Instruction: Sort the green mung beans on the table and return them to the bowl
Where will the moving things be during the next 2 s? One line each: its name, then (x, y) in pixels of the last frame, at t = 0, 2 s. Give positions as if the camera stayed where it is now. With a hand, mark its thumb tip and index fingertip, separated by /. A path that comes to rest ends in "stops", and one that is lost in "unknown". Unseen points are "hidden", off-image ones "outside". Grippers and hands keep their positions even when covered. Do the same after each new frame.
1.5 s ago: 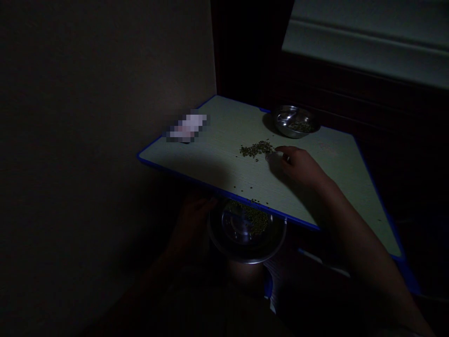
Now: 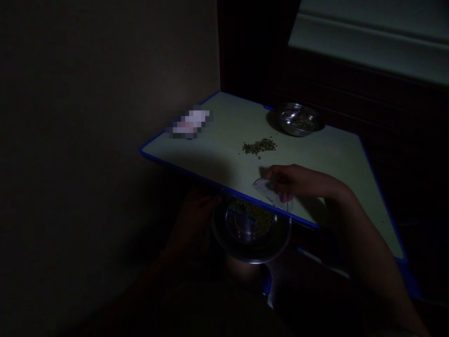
steel bowl with mung beans: (250, 227) (233, 120)
clear plastic protractor: (272, 193) (289, 144)
left hand: (222, 199)/(220, 202) (206, 112)/(207, 114)
right hand: (272, 187)/(263, 183) (291, 142)/(293, 135)

